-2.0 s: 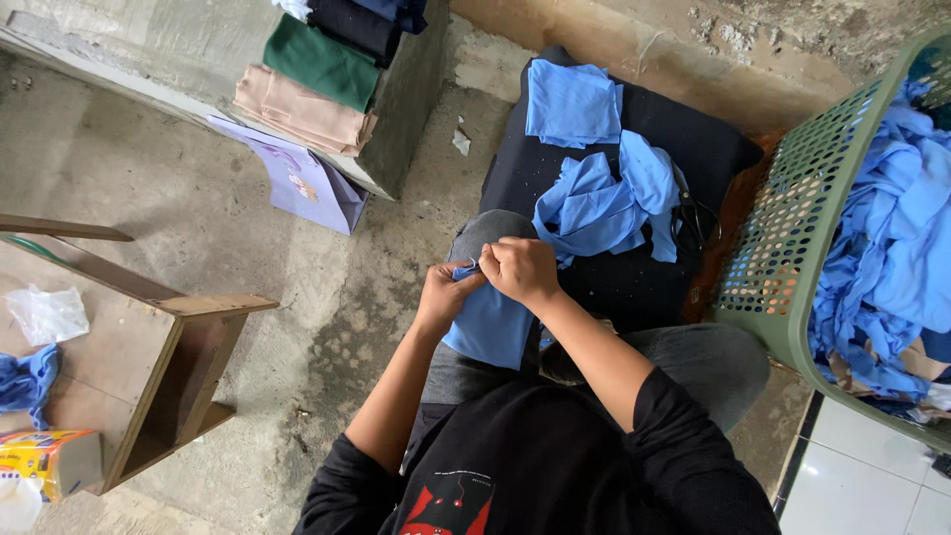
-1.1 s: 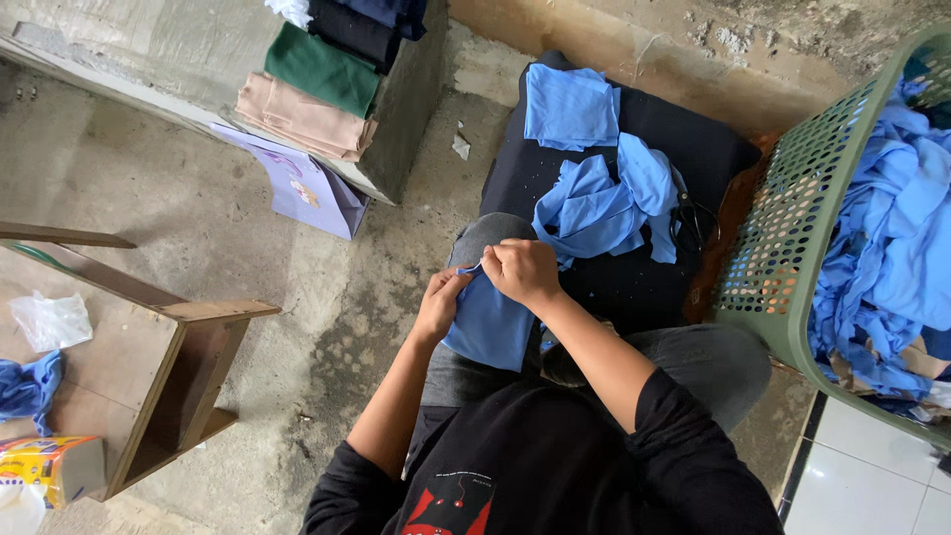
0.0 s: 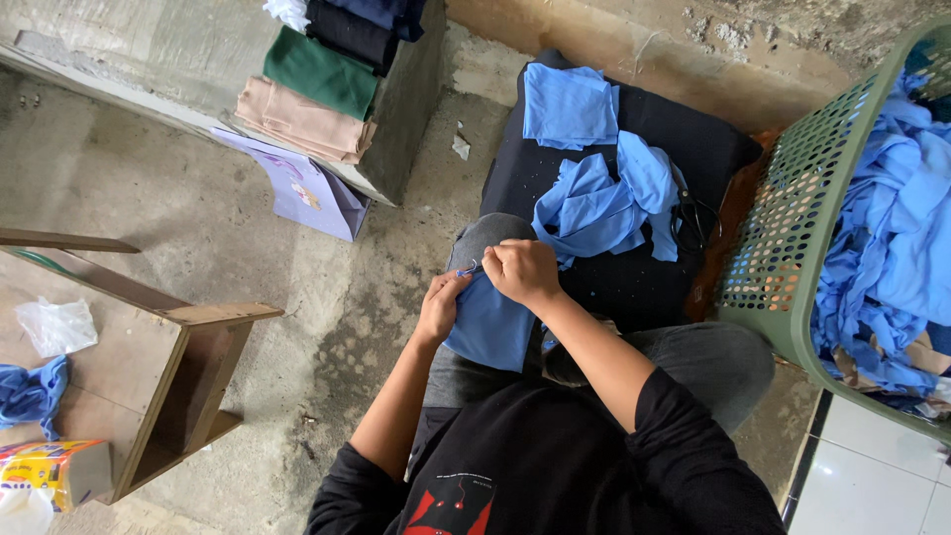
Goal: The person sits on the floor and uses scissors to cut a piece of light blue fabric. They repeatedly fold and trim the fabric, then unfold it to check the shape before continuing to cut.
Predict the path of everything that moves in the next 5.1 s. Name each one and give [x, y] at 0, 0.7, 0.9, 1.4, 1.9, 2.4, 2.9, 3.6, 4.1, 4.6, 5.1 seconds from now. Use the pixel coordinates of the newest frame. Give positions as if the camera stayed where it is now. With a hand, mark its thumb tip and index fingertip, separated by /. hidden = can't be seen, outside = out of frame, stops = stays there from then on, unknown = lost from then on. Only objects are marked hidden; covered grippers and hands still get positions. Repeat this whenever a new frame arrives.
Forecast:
left hand: [469, 269]/[456, 293] [469, 276]/[460, 294] [474, 276]/[465, 298] [476, 274]/[465, 299] [462, 287]/[469, 283] [451, 264]/[463, 289] [460, 278]/[468, 276] stops

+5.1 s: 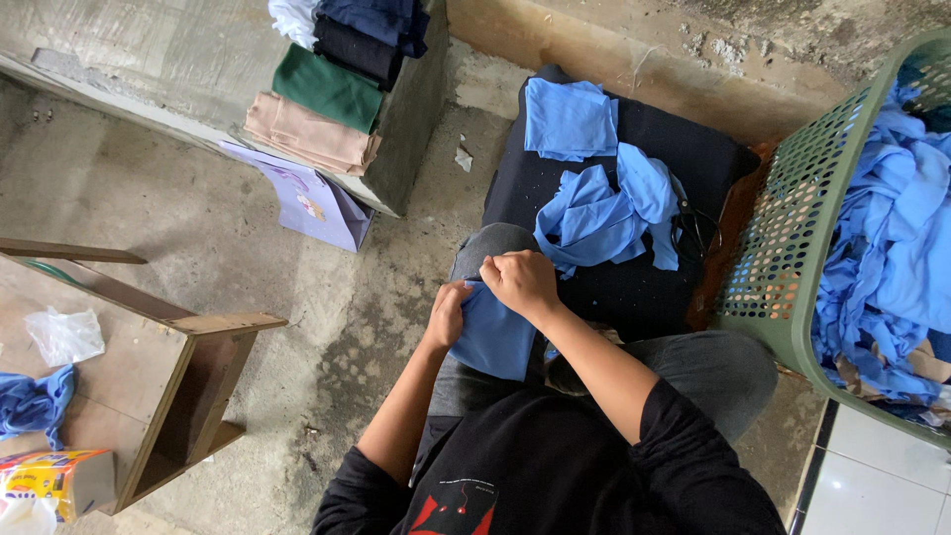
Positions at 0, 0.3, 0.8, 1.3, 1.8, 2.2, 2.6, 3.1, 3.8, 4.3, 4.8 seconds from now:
light blue rectangular fabric piece: [493, 331] [494, 328] [503, 323] [494, 314] [499, 325] [503, 346] [498, 342] [495, 305] [506, 317] [498, 323] [491, 326]
small metal thread snips: [477, 278] [513, 285] [566, 296] [569, 295] [581, 301] [587, 290] [585, 291] [602, 255] [619, 315] [593, 321] [587, 291]
left hand: [466, 295]/[472, 288] [477, 291]/[484, 278] [475, 298]/[466, 300] [449, 292]/[440, 295] [471, 376]/[474, 368] [455, 432]/[461, 431] [467, 353]/[443, 366] [418, 333]/[421, 329] [460, 350]/[439, 342] [449, 338]/[439, 338] [434, 343]/[412, 318]
right hand: [487, 256]/[508, 281] [537, 234]/[521, 258] [534, 302]/[559, 310] [540, 300]/[560, 308] [552, 306]/[569, 316] [560, 296]/[577, 305] [555, 296]/[572, 302] [553, 260]/[584, 267] [580, 309]/[601, 320] [564, 331]/[574, 333] [549, 294]/[579, 307]

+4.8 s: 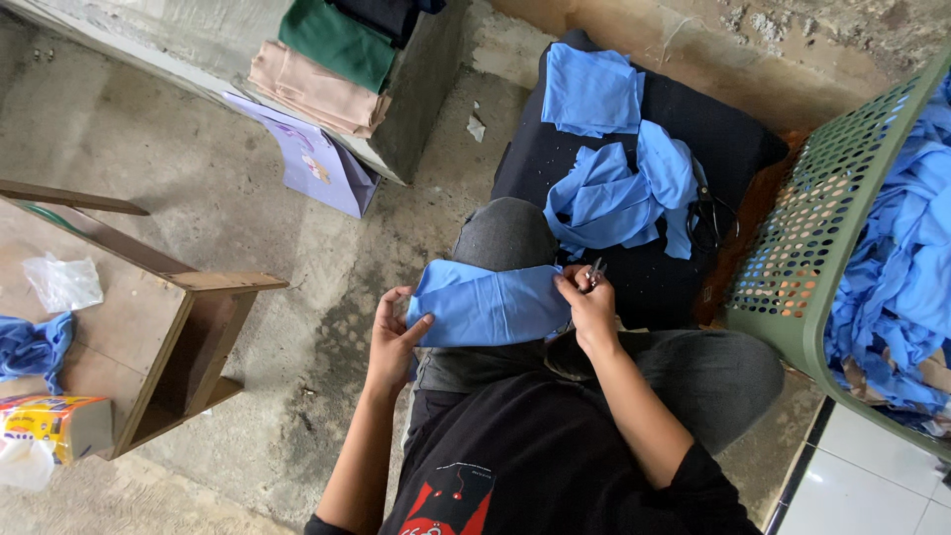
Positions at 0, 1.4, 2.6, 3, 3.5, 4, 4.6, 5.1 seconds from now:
light blue rectangular fabric piece: [490, 305] [529, 260] [495, 298] [496, 283] [506, 285] [511, 276] [500, 333] [496, 285]
small metal thread snips: [593, 275] [692, 251] [633, 291] [592, 265] [620, 296] [666, 278] [665, 315] [616, 262]
left hand: [432, 317]/[411, 291] [434, 221]/[441, 217] [408, 278]/[410, 295] [415, 254]/[416, 264] [440, 308]/[435, 308] [407, 288]/[382, 252] [406, 300]/[399, 321] [432, 252]/[424, 256]
right hand: [553, 275]/[583, 291] [635, 242]/[667, 276] [588, 279]/[615, 310] [577, 254]/[576, 276] [575, 296]/[607, 309] [610, 286]/[654, 300] [610, 355]/[657, 342] [584, 253]/[610, 276]

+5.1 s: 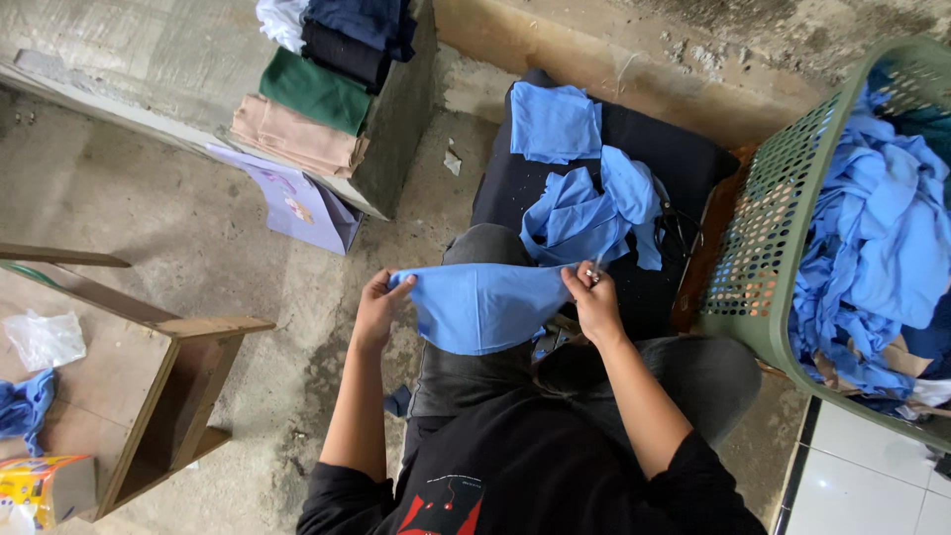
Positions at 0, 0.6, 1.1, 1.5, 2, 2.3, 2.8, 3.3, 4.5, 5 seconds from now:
light blue rectangular fabric piece: [481, 305] [475, 348] [483, 313] [466, 313] [465, 315] [512, 305] [507, 308] [506, 315] [469, 277] [484, 291]
small metal thread snips: [593, 275] [627, 308] [558, 310] [573, 313] [581, 316] [578, 319] [553, 314] [568, 313] [576, 282] [569, 321]
left hand: [418, 278]/[411, 282] [366, 305]/[361, 308] [431, 303]/[437, 305] [377, 304]/[378, 302] [392, 310]/[375, 302] [535, 351]/[538, 301] [494, 334]/[475, 293] [484, 336]/[473, 296] [430, 315]/[408, 314] [495, 327]/[489, 292]
right hand: [562, 269]/[589, 289] [583, 305]/[616, 333] [533, 308]/[552, 324] [533, 318]/[563, 332] [542, 320]/[574, 334] [547, 314]/[565, 337] [528, 304]/[545, 312] [542, 313]/[562, 331] [524, 294]/[562, 310] [533, 318]/[563, 340]

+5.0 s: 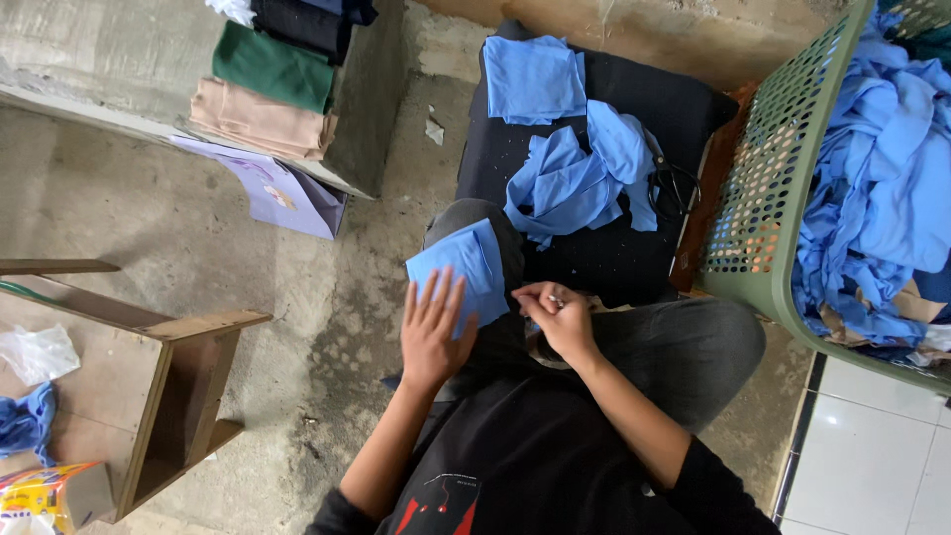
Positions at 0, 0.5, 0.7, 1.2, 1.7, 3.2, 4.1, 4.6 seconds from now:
small metal thread snips: [554, 299] [522, 282] [541, 288] [528, 299] [527, 287] [512, 350] stops
left hand: [476, 312]/[465, 278] [492, 314]/[472, 264] [496, 323]/[472, 262] [495, 324]/[472, 266] [486, 320]/[482, 280] [493, 318]/[496, 309] stops
right hand: [516, 298]/[549, 319] [486, 296]/[521, 302] [504, 292]/[537, 308] [495, 307]/[527, 317] [491, 299]/[528, 309] [509, 316]/[503, 351] stops

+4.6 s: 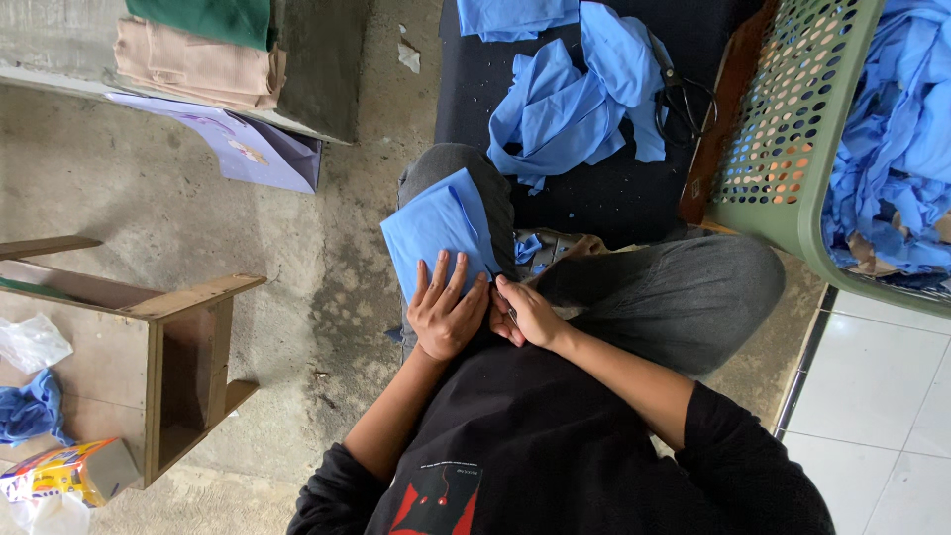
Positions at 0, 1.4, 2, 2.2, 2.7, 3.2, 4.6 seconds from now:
light blue rectangular fabric piece: [441, 236] [458, 262] [487, 296] [492, 300] [502, 301] [498, 257] [449, 250]
small metal thread snips: [507, 309] [498, 323] [539, 317] [564, 315] [553, 314] [590, 235] [549, 236]
left hand: [483, 282]/[489, 277] [467, 306]/[471, 283] [511, 255]/[474, 228] [534, 263]/[494, 239] [537, 271]/[507, 256] [489, 182]/[455, 175] [490, 284]/[490, 285]
right hand: [497, 276]/[500, 309] [498, 299]/[486, 327] [532, 323]/[535, 347] [519, 320]/[552, 313] [517, 314]/[542, 316] [541, 264]/[573, 250] [517, 261]/[523, 256]

